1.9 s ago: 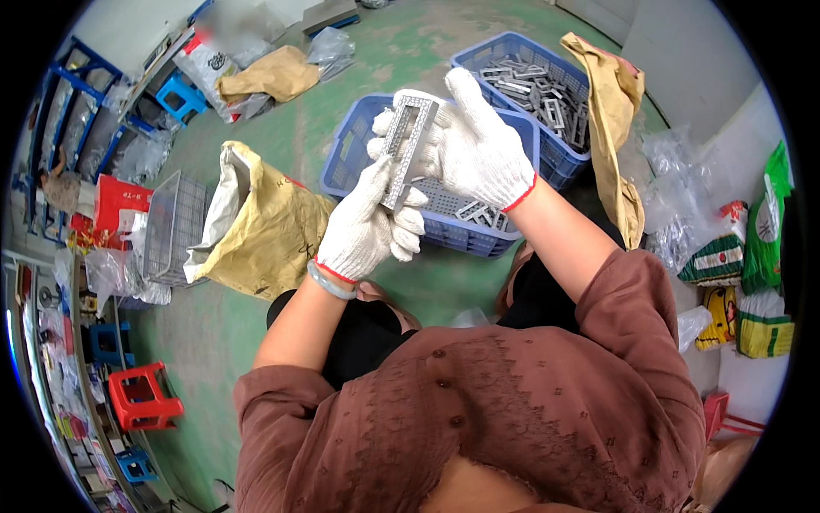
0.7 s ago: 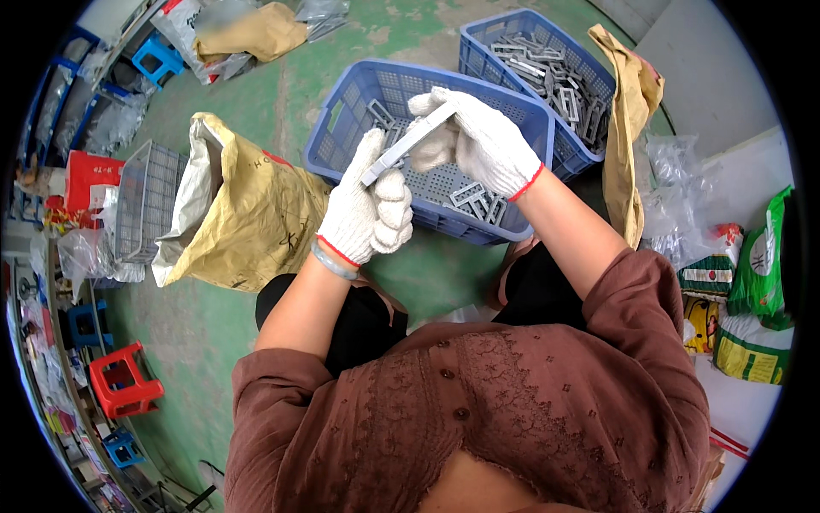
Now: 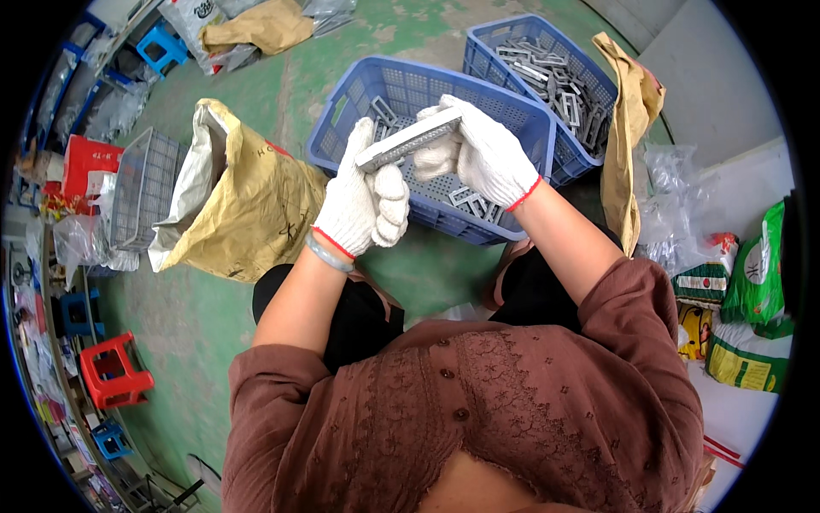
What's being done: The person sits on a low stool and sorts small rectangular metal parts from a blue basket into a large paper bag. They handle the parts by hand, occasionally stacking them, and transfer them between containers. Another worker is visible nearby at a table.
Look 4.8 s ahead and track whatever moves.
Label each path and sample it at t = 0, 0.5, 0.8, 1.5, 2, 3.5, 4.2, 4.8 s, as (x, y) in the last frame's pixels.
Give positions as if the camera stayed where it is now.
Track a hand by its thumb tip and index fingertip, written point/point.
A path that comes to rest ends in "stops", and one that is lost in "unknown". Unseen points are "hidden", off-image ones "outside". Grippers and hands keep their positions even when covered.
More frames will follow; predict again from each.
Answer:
rectangular silver metal frame: (409, 139) (413, 139) (402, 146) (399, 151) (406, 145) (150, 143) hidden hidden
left hand: (359, 125)/(377, 188) (358, 123)/(386, 187) (354, 124)/(378, 182) (350, 123)/(381, 177) (350, 125)/(414, 168) (181, 149)/(168, 166) (391, 198)/(375, 203) (386, 201)/(373, 205)
right hand: (457, 101)/(425, 113) (461, 110)/(434, 110) (456, 120)/(428, 114) (450, 126)/(423, 120) (457, 120)/(436, 108) (485, 117)/(483, 133) (496, 216)/(487, 204) (493, 216)/(489, 217)

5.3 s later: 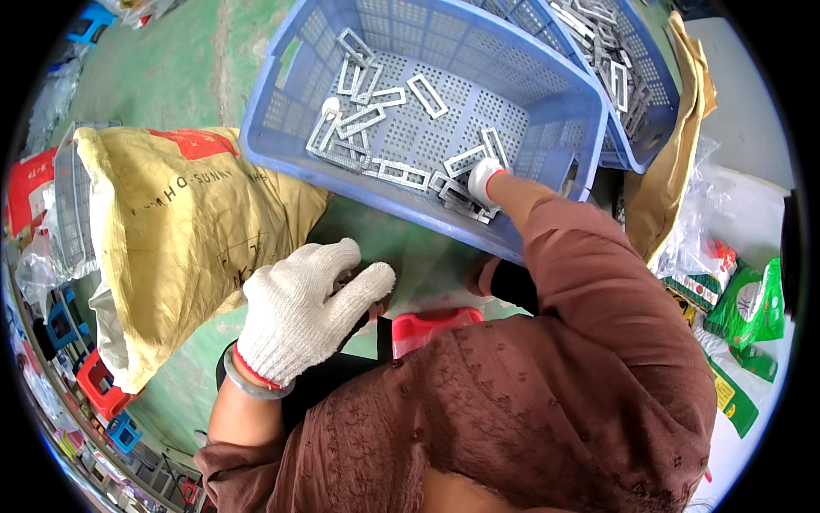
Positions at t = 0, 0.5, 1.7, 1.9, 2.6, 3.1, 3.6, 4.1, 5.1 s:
rectangular silver metal frame: hidden hidden hidden hidden hidden hidden (449, 138) (454, 130) (544, 103)
rectangular silver metal frame: hidden hidden hidden hidden hidden hidden (483, 82) (540, 67) (608, 72)
left hand: (385, 278)/(362, 279) (403, 252)/(370, 255) (403, 256)/(377, 252) (399, 253)/(372, 252) (393, 252)/(369, 248) (398, 255)/(369, 253) (446, 214)/(394, 171) (505, 199)/(419, 138) (592, 137)/(523, 22)
right hand: (491, 193)/(487, 186) (476, 153)/(499, 131) (455, 176)/(483, 167) (451, 179)/(478, 169) (452, 190)/(465, 185) (458, 189)/(468, 174) (461, 100)/(452, 101) (525, 65)/(499, 67) (597, 55)/(565, 28)

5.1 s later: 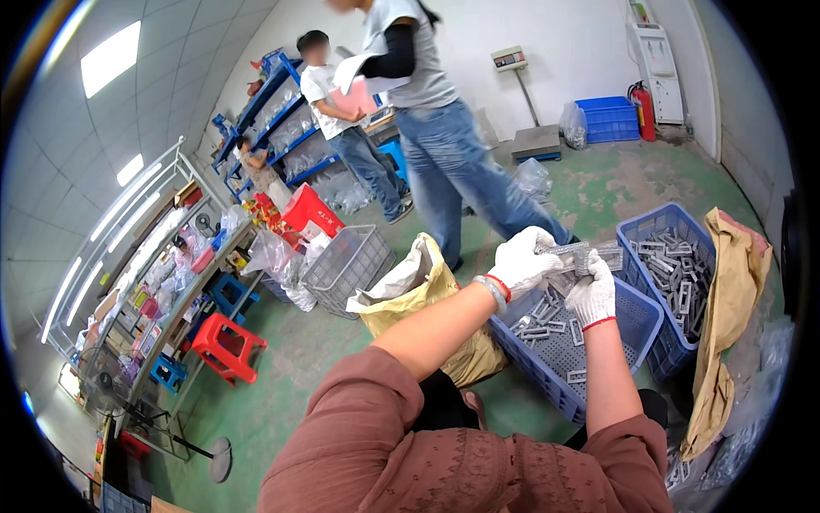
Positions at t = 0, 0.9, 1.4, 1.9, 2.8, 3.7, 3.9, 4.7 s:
rectangular silver metal frame: (564, 267) (542, 273) (539, 275) (532, 282) (527, 289) (525, 303) (524, 303) (527, 291)
rectangular silver metal frame: (596, 259) (600, 247) (584, 256) (574, 260) (561, 271) (557, 283) (556, 283) (564, 280)
left hand: (559, 261)/(550, 244) (533, 252)/(528, 241) (533, 266)/(528, 251) (529, 275)/(527, 257) (528, 281)/(525, 263) (527, 290)/(526, 274) (526, 291)/(527, 275) (530, 275)/(526, 262)
right hand: (590, 254)/(576, 248) (581, 258)/(569, 245) (570, 274)/(559, 259) (563, 277)/(551, 256) (553, 291)/(540, 271) (547, 306)/(534, 286) (547, 307)/(532, 288) (553, 300)/(539, 285)

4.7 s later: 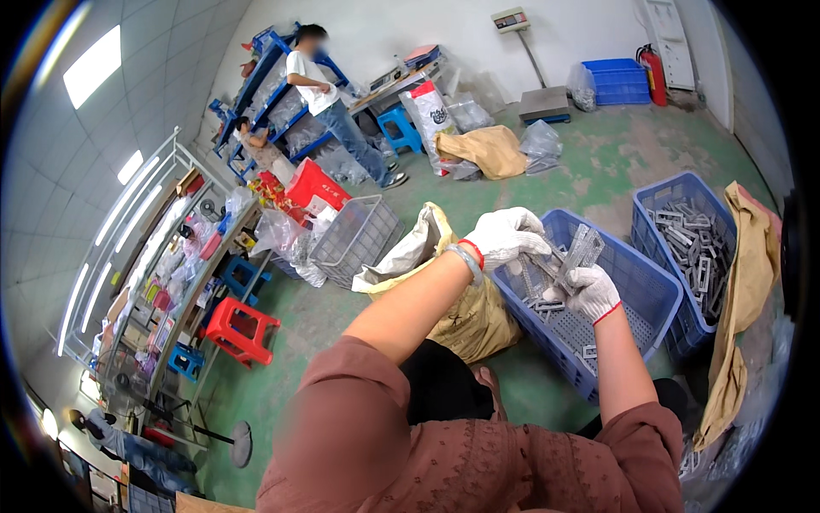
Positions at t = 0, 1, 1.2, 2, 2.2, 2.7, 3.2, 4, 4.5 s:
rectangular silver metal frame: (543, 267) (546, 212) (542, 205) (541, 219) (543, 222) (543, 221) (534, 225) hidden hidden
rectangular silver metal frame: hidden (623, 182) (623, 187) (615, 194) (616, 196) (620, 196) (606, 202) (606, 214) (570, 220)
rectangular silver metal frame: hidden (638, 210) (636, 214) (632, 216) (633, 216) (632, 217) (622, 220) (624, 232) (596, 231)
rectangular silver metal frame: (582, 254) (641, 227) (640, 229) (637, 232) (636, 231) (637, 231) (627, 233) (632, 234) (603, 238)
left hand: (547, 250)/(541, 235) (534, 212)/(513, 167) (524, 210)/(499, 162) (516, 231)/(502, 178) (518, 234)/(503, 177) (512, 221)/(519, 201) (498, 223)/(508, 209) (396, 248)/(394, 247) (450, 217)/(444, 218)
right hand: (571, 275)/(556, 258) (641, 231)/(597, 192) (642, 232)/(596, 197) (630, 246)/(598, 201) (627, 243)/(596, 203) (632, 253)/(591, 199) (623, 246)/(587, 211) (617, 244)/(589, 216) (589, 246)/(571, 228)

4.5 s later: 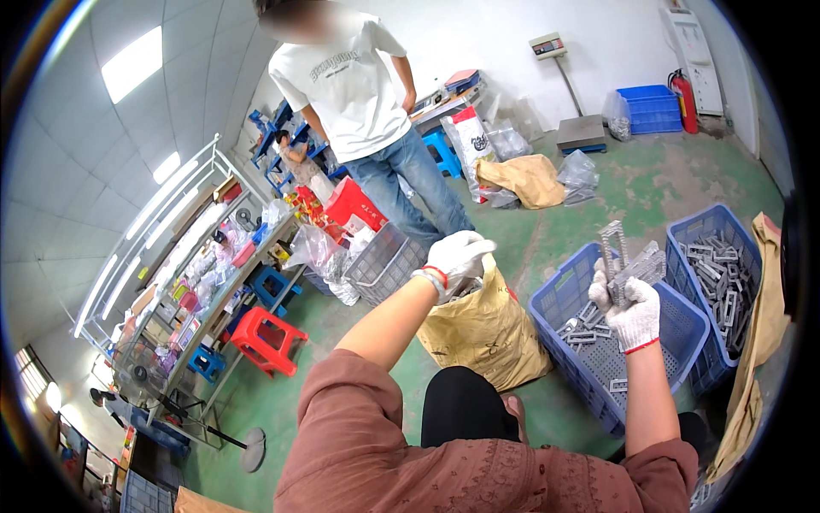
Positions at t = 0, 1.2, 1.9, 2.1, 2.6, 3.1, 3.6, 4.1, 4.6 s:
rectangular silver metal frame: (614, 254) (576, 253) (581, 262) (581, 267) (580, 264) (493, 226) hidden hidden hidden
rectangular silver metal frame: (637, 265) (643, 254) (634, 261) (642, 262) (656, 269) (648, 261) (602, 274) (634, 260) (629, 274)
rectangular silver metal frame: (643, 273) (654, 269) (644, 277) (652, 277) (658, 284) (654, 275) (613, 284) (644, 278) (643, 290)
left hand: (499, 245)/(493, 246) (555, 244)/(557, 226) (572, 289)/(555, 205) (567, 285)/(557, 204) (548, 275)/(542, 201) (475, 246)/(462, 201) (508, 260)/(502, 238) (602, 314)/(586, 269) (601, 317)/(606, 291)
right hand: (630, 280)/(614, 262) (633, 285)/(616, 236) (620, 300)/(620, 240) (625, 296)/(628, 227) (635, 307)/(630, 226) (635, 295)/(628, 237) (587, 299)/(586, 270) (614, 286)/(609, 242) (622, 309)/(607, 248)

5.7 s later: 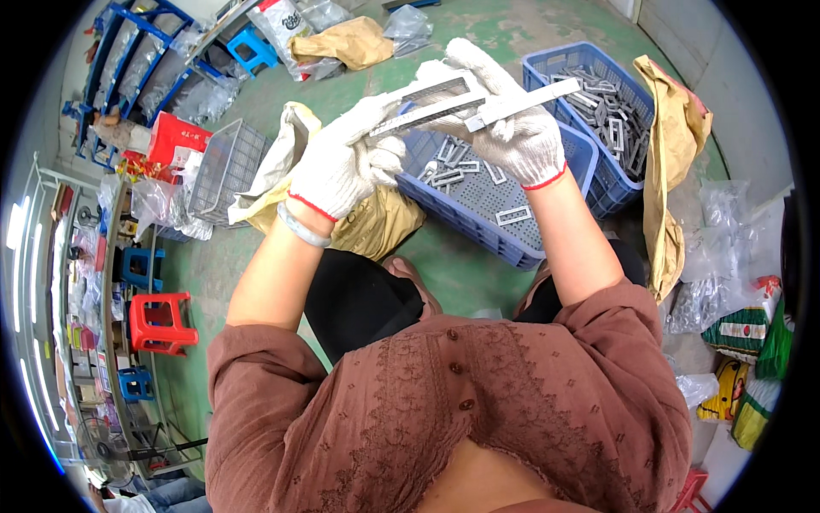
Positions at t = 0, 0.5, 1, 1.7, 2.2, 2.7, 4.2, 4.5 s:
rectangular silver metal frame: (427, 106) (435, 110) (433, 110) (369, 106) hidden hidden hidden hidden
rectangular silver metal frame: (523, 104) (522, 106) (519, 105) (508, 100) (462, 105) (446, 129) (406, 113) (403, 116)
left hand: (374, 107)/(401, 99) (391, 131)/(387, 104) (393, 132)/(389, 108) (330, 110)/(334, 103) (283, 152)/(271, 155) (419, 114)/(427, 117) (369, 136)/(381, 113) (371, 136)/(383, 116)
right hand: (510, 119)/(449, 49) (511, 97)/(466, 38) (513, 101)/(465, 43) (492, 128)/(455, 55) (448, 127)/(427, 99) (448, 140)/(436, 76) (457, 122)/(436, 84) (452, 124)/(432, 90)

